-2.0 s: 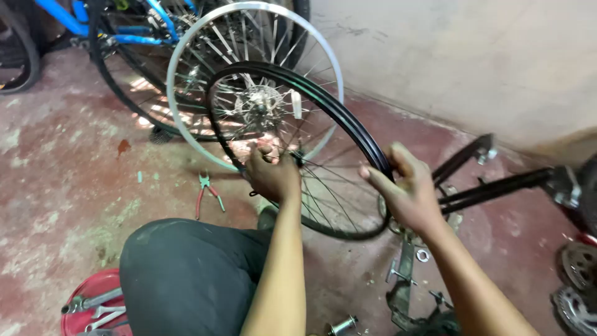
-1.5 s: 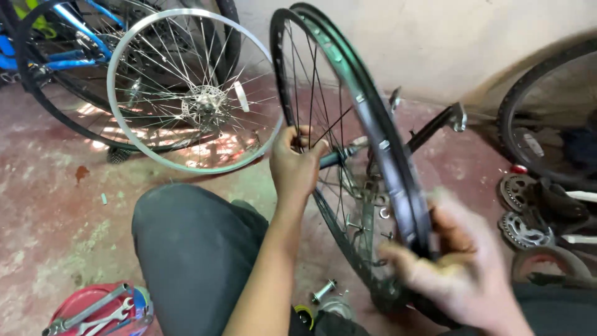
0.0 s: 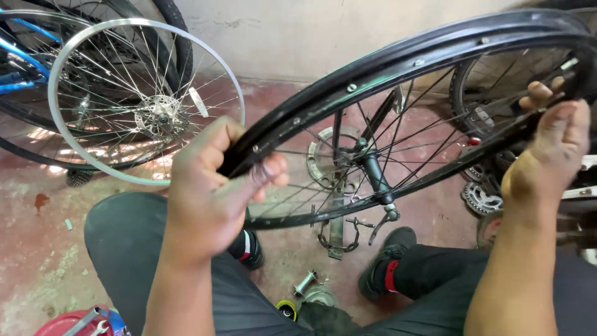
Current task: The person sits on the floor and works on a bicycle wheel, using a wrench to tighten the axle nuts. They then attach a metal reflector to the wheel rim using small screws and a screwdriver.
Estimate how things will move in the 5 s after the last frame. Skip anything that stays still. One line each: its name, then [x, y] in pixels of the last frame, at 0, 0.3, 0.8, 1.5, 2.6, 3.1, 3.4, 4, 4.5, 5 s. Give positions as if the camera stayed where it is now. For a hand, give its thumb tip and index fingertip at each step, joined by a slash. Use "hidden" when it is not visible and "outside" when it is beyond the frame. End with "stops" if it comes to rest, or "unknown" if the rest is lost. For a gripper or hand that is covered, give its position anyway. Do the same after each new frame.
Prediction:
black spoked bicycle wheel: [392, 131] [391, 150] [382, 175] [398, 159] [383, 132] [388, 136] [381, 135] [387, 138] [376, 132] [385, 129]
left hand: [277, 167]/[256, 163] [290, 218]/[277, 212] [310, 292]/[312, 247] [418, 212]/[415, 174] [355, 112]/[347, 122] [349, 116]/[359, 118] [344, 117]/[353, 118] [344, 123]/[355, 124] [348, 113]/[358, 115] [349, 112]/[359, 113]
right hand: [572, 106]/[552, 89] [478, 116]/[523, 118] [419, 186]/[407, 159] [386, 183]/[376, 166] [391, 151]/[412, 123] [401, 158]/[413, 147] [402, 163]/[403, 180] [434, 137]/[408, 154] [415, 137]/[396, 149] [427, 134]/[412, 131]

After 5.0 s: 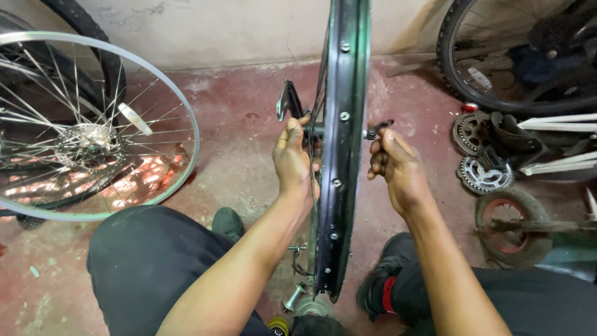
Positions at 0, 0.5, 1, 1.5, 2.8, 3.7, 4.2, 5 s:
black spoked bicycle wheel: [340, 135] [334, 139] [313, 135] [317, 141] [321, 135] [314, 136] [323, 136] [322, 136]
left hand: [291, 122]/[305, 119] [293, 126]/[305, 122] [302, 137]/[307, 133] [302, 139]/[307, 135] [291, 129]/[298, 138] [290, 128]/[296, 130] [292, 125]/[302, 125] [293, 129]/[304, 132]
right hand: [390, 134]/[374, 129] [409, 131]/[363, 163] [386, 126]/[370, 148] [369, 143]/[373, 130] [403, 143]/[376, 148] [438, 124]/[379, 120] [411, 131]/[373, 125] [374, 138]/[376, 111]

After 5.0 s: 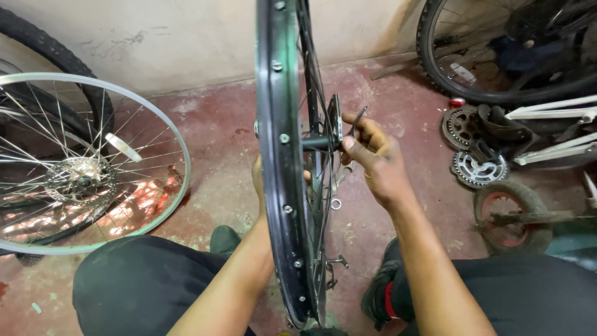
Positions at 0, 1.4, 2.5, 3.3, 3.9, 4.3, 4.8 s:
black spoked bicycle wheel: [297, 145] [304, 143] [320, 148] [307, 146] [298, 142] [305, 139] [311, 136]
left hand: [268, 139]/[280, 142] [267, 132]/[276, 135] [265, 143]/[284, 129] [263, 142]/[276, 145] [271, 138]/[290, 141] [261, 143]/[275, 133] [289, 151]/[279, 150]
right hand: [346, 142]/[346, 115] [359, 146]/[349, 133] [312, 177]/[306, 172] [349, 155]/[348, 140] [341, 139]/[350, 137] [340, 138]/[348, 140] [344, 133]/[348, 136]

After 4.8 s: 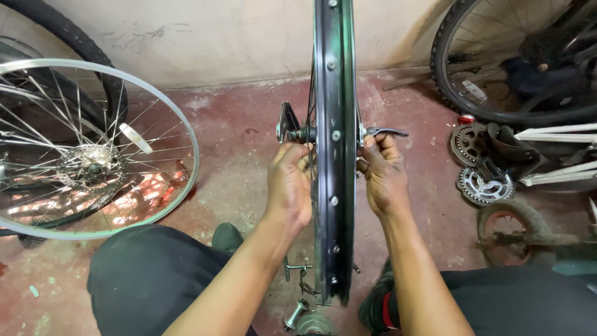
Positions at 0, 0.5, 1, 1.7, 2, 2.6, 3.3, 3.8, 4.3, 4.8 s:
left hand: [313, 150]/[303, 149] [319, 135]/[312, 143] [319, 141]/[307, 145] [320, 134]/[313, 135] [317, 136]/[310, 138] stops
right hand: [365, 138]/[369, 141] [373, 131]/[367, 137] [396, 114]/[393, 112] [370, 142]/[359, 132] [373, 150]/[367, 149] [384, 145]/[386, 131] [397, 112]/[386, 113] [396, 123]/[387, 120] [394, 129]/[382, 144] [381, 107]/[375, 109]

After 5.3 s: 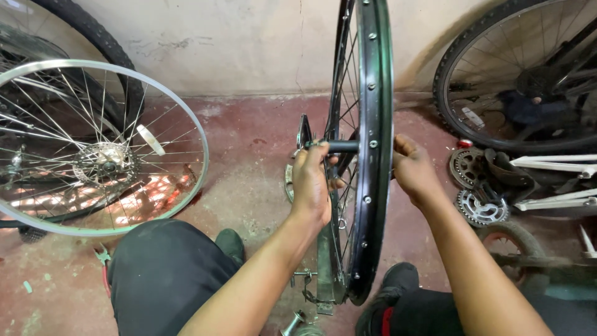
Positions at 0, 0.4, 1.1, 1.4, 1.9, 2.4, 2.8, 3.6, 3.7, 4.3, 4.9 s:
left hand: [325, 142]/[322, 149] [304, 145]/[315, 140] stops
right hand: [384, 144]/[379, 147] [379, 178]/[379, 180] [404, 127]/[398, 137] [400, 142]/[388, 153] [395, 155]/[391, 150] [387, 148]/[386, 129] [379, 171]/[375, 169] [388, 187]/[375, 184] [399, 173]/[383, 161] [395, 152]/[394, 145] [390, 155]/[388, 155]

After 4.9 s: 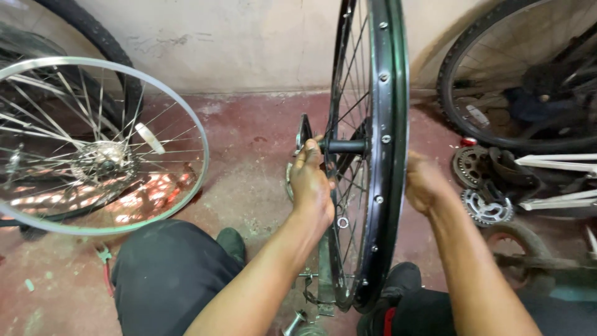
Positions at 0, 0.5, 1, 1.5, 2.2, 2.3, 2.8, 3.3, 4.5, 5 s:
right hand: [395, 152]/[394, 152] [394, 122]/[390, 122] [392, 176]/[387, 188] [415, 139]/[416, 166] [388, 164]/[382, 166] [390, 167]/[379, 174] [395, 136]/[386, 123] [384, 160]/[375, 150] [406, 164]/[397, 154] [396, 111]/[382, 109]

